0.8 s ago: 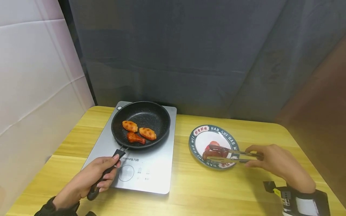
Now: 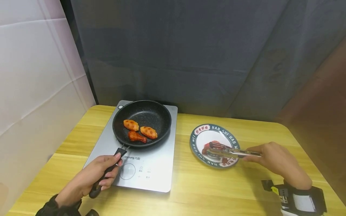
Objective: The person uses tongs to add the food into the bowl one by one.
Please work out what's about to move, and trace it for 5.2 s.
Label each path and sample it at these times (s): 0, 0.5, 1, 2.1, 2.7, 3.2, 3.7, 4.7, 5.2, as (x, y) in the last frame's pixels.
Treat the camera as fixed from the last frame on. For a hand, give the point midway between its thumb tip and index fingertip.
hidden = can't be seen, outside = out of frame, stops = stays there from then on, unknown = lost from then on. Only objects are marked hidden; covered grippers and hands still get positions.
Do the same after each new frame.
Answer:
metal tongs: (232, 152) (232, 151) (229, 149) (208, 133) (187, 124) (168, 116) (156, 113) (151, 115) (152, 115)
brown pork rib piece: (211, 151) (209, 150) (206, 147) (184, 128) (162, 119) (146, 112) (137, 113) (135, 117) (137, 117)
right hand: (248, 156) (248, 155) (246, 153) (226, 140) (203, 132) (185, 123) (170, 118) (165, 123) (165, 123)

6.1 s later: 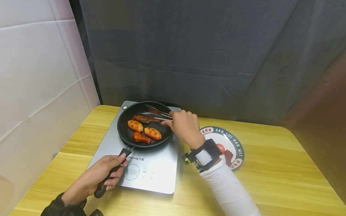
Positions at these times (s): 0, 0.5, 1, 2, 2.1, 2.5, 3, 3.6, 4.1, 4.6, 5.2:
metal tongs: (161, 115) (175, 112) (205, 114) (231, 135) (233, 139) (233, 145) (232, 147) (231, 145) (231, 142) (226, 136) (203, 118)
pink shrimp: (221, 148) (221, 148) (221, 148) (221, 148) (221, 148) (221, 148) (221, 148) (219, 150) (217, 146) (210, 140) (188, 125)
right hand: (171, 121) (187, 117) (220, 124) (248, 143) (248, 145) (248, 150) (248, 151) (247, 150) (247, 147) (242, 142) (222, 125)

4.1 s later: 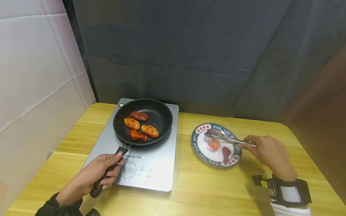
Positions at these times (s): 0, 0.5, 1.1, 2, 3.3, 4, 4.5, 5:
metal tongs: (229, 139) (224, 133) (201, 116) (171, 114) (172, 113) (205, 118) (226, 130) (241, 146)
pink shrimp: (214, 144) (207, 138) (185, 123) (161, 122) (158, 124) stops
right hand: (245, 144) (240, 139) (220, 122) (187, 116) (188, 116) (220, 126) (241, 140) (256, 156)

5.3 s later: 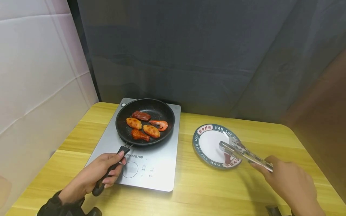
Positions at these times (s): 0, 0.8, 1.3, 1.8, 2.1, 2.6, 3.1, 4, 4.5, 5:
metal tongs: (246, 155) (241, 159) (242, 160) (240, 157) (238, 155) (236, 150) (222, 132) (182, 111) (172, 110) (168, 111)
small dark red meat piece: (228, 157) (228, 157) (221, 153) (221, 152) (219, 150) (215, 147) (201, 128) (164, 111) (158, 112) (156, 112)
right hand: (263, 163) (257, 170) (258, 173) (259, 172) (256, 168) (252, 162) (239, 142) (197, 118) (188, 117) (184, 118)

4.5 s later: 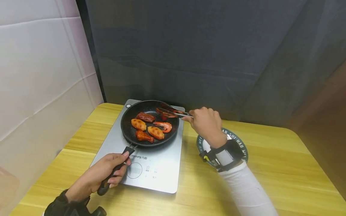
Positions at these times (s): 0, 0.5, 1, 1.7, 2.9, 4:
metal tongs: (176, 112) (173, 113) (179, 111) (219, 126) (245, 155) hidden
right hand: (192, 119) (189, 120) (193, 119) (235, 136) (261, 164) unknown

